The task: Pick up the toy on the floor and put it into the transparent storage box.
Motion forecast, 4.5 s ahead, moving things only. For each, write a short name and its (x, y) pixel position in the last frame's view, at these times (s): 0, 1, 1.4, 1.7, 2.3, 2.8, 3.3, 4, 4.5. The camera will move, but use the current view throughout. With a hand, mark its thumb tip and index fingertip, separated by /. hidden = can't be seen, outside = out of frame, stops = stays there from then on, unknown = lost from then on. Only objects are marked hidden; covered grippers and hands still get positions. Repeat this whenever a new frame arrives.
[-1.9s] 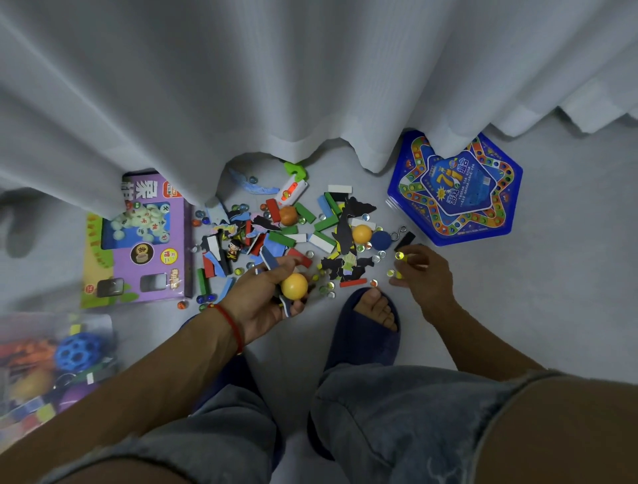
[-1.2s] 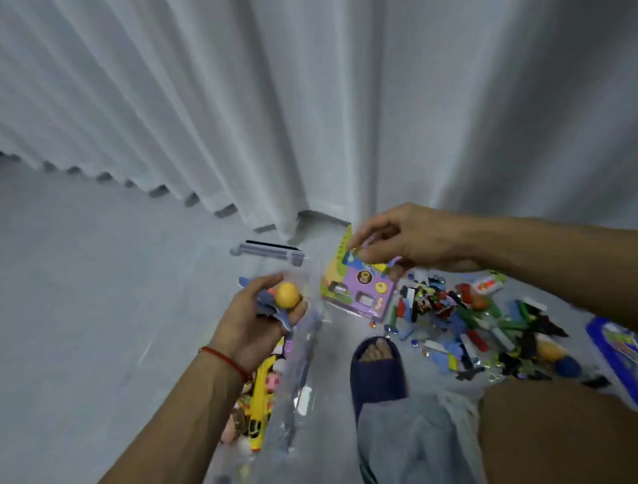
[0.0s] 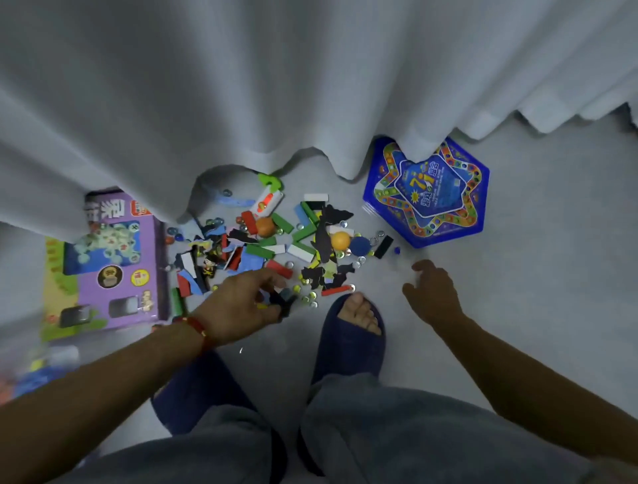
black domino block: (383, 247) (386, 258) (335, 263) (291, 287) (283, 284) (259, 290) outside hidden hidden
dark blue ball: (360, 245) (360, 245) (360, 245) (360, 246) (385, 255) (370, 256) outside outside outside
yellow ping-pong ball: (341, 240) (341, 240) (341, 240) (341, 240) (341, 240) (349, 230) outside hidden hidden
left hand: (281, 309)/(284, 287) (284, 270)/(287, 252) (313, 255)/(325, 261) (304, 258)/(322, 276) (295, 258)/(308, 269) (268, 259)/(286, 264) outside (55, 344)/(61, 333) (268, 261)/(260, 240)
right hand: (404, 285)/(414, 268) (379, 273)/(390, 248) (328, 286)/(336, 252) (347, 249)/(351, 233) (379, 224)/(370, 235) (352, 220)/(352, 226) outside (263, 239)/(271, 241) (313, 249)/(329, 206)

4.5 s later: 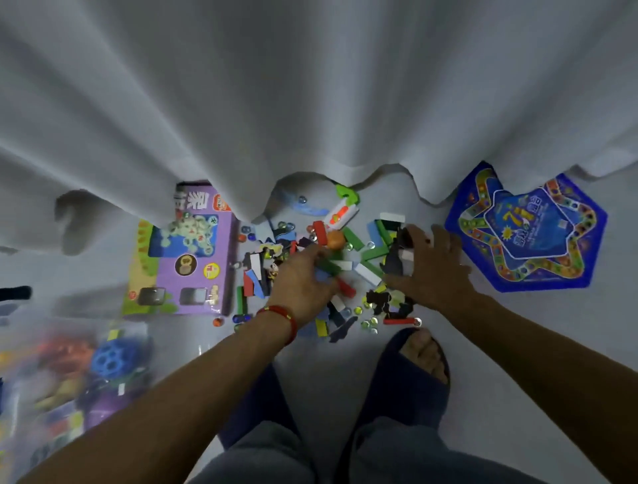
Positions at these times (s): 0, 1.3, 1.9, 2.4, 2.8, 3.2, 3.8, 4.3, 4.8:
white and green toy gun: (342, 211) (346, 202) (322, 208) (77, 254) outside outside stops
long black puzzle piece: (395, 254) hidden (401, 272) (325, 240) outside hidden hidden hidden hidden
green domino block: (384, 233) (353, 232) (357, 214) (121, 86) outside hidden hidden hidden hidden
white domino block: (392, 217) (363, 227) (374, 215) (200, 72) hidden hidden hidden hidden hidden
metal ring puzzle: (455, 271) (455, 271) (455, 271) (455, 271) (455, 271) (455, 271) (455, 271) (455, 271) (444, 282)
left hand: (339, 281)/(334, 256) (351, 212)/(332, 195) (333, 213)/(317, 226) outside/(32, 356) outside outside (248, 298)/(255, 300) (340, 297)/(347, 287) (374, 286)/(386, 276)
right hand: (385, 274)/(409, 230) (360, 232)/(372, 218) (390, 225)/(389, 229) (167, 112)/(197, 93) outside outside (452, 277)/(452, 261) (460, 301)/(479, 280) (448, 286)/(450, 278)

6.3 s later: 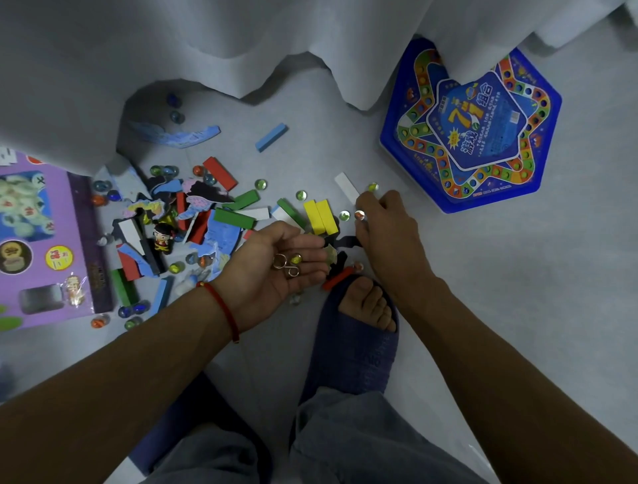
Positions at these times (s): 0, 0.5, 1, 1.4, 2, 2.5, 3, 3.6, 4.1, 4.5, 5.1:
metal ring puzzle: (286, 265) (292, 267) (282, 264) (252, 267) hidden hidden hidden hidden hidden hidden hidden
handful of glass marbles: (361, 215) (304, 259) (294, 263) (270, 259) hidden hidden hidden hidden hidden hidden hidden
yellow-green glass marble: (373, 187) (373, 187) (368, 175) (359, 181) hidden hidden hidden hidden hidden hidden hidden
red domino block: (338, 277) (338, 277) (338, 277) (338, 277) (338, 277) (338, 277) (338, 277) (339, 276) (363, 249) (386, 238) (378, 249)
few glass marbles: hidden hidden hidden hidden hidden hidden hidden hidden hidden (298, 299) (263, 319)
left hand: (300, 234)/(327, 247) (304, 235)/(332, 241) (295, 235)/(326, 246) (261, 227)/(299, 230) unknown
right hand: (365, 219)/(362, 210) (297, 244)/(292, 234) (366, 175)/(368, 167) (354, 186)/(355, 180) unknown

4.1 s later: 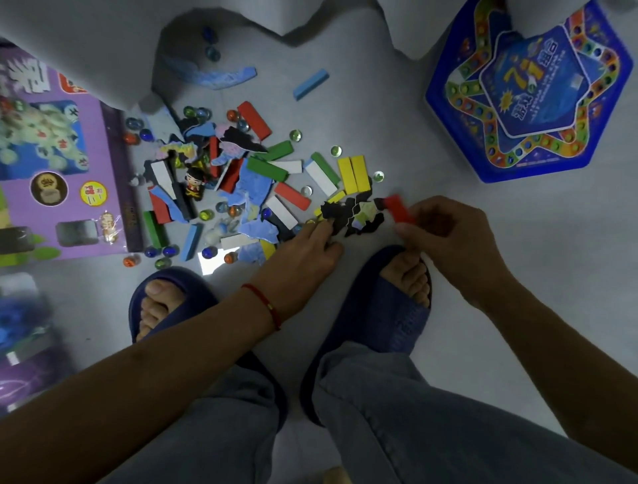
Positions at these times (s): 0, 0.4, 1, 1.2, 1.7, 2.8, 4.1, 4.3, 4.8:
red domino block: (399, 211) (432, 198) (415, 212) (411, 215) hidden hidden hidden hidden hidden
few glass marbles: hidden (331, 254) (293, 271) (285, 265) (278, 245) hidden hidden hidden hidden
left hand: (326, 246)/(332, 238) (340, 243)/(345, 236) (298, 257)/(312, 254) (296, 243)/(313, 243) (292, 222)/(309, 220) outside (204, 272)/(200, 250) (225, 268)/(216, 242) (258, 251)/(256, 211)
right hand: (398, 227)/(404, 219) (439, 202)/(414, 198) (417, 217)/(406, 226) (376, 220)/(400, 194) (347, 242)/(369, 197) unknown

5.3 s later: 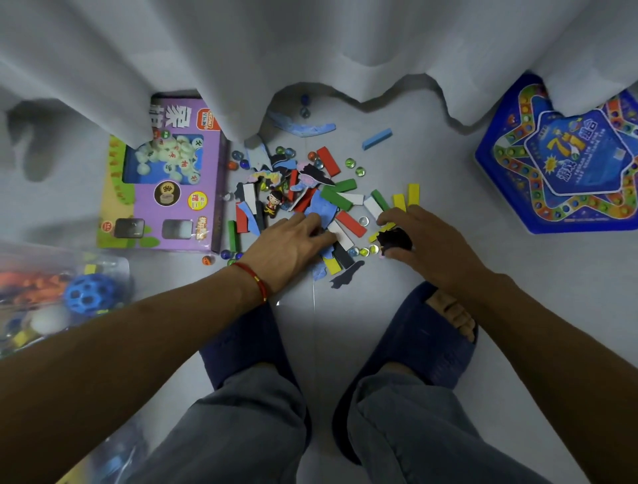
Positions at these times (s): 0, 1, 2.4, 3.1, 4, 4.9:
black puzzle piece: (395, 239) (393, 247) (449, 256) (427, 226) outside hidden
white domino block: hidden (304, 262) hidden hidden outside hidden
yellow domino block: (332, 265) hidden (338, 266) (299, 240) hidden hidden
left hand: (317, 247)/(336, 229) (317, 245)/(329, 233) (352, 268)/(342, 239) (296, 217)/(307, 243) outside (274, 245)/(277, 237)
right hand: (385, 250)/(384, 220) (390, 241)/(402, 230) (432, 221)/(426, 229) (399, 238)/(435, 220) unknown

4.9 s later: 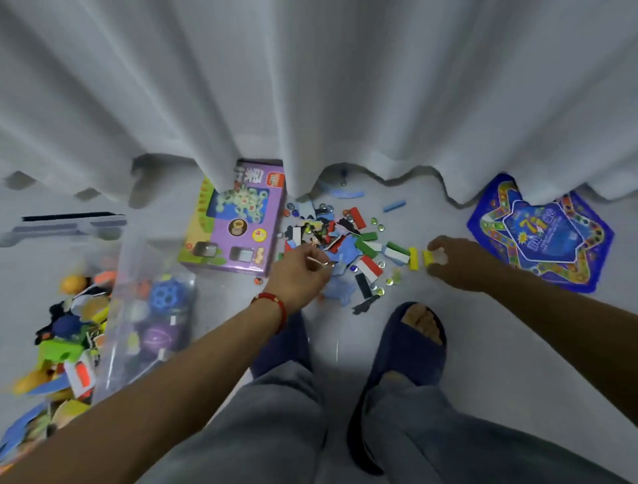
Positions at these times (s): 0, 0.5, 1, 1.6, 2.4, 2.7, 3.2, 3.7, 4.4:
yellow domino block: (429, 257) (424, 258) (420, 258) (421, 260) (423, 261) (426, 250) (433, 252) (343, 237) hidden
yellow domino block: (414, 258) hidden hidden hidden hidden hidden hidden (358, 246) hidden
green domino block: (398, 248) (394, 246) (407, 247) (399, 249) (434, 235) (401, 251) (378, 255) (188, 315) hidden
white domino block: (396, 255) (395, 255) (409, 259) (406, 259) (439, 250) (418, 264) (419, 258) (347, 223) hidden
light blue domino block: hidden hidden hidden hidden (427, 244) (397, 262) (377, 265) (198, 328) hidden
green domino block: (365, 247) hidden hidden hidden (380, 240) hidden hidden hidden hidden
white domino block: hidden hidden hidden hidden (385, 244) (384, 245) (381, 247) (181, 299) hidden
left hand: (326, 267)/(328, 263) (370, 247)/(375, 230) (380, 247)/(380, 238) (364, 253)/(372, 252) (379, 231)/(391, 237) (412, 236)/(411, 250) (386, 241)/(391, 244) (197, 290)/(208, 286) outside
right hand: (427, 269)/(432, 251) (392, 255)/(398, 241) (401, 263)/(410, 254) (413, 273)/(411, 252) (432, 253)/(437, 244) (408, 261)/(405, 257) (420, 262)/(424, 251) (340, 230)/(330, 229) outside

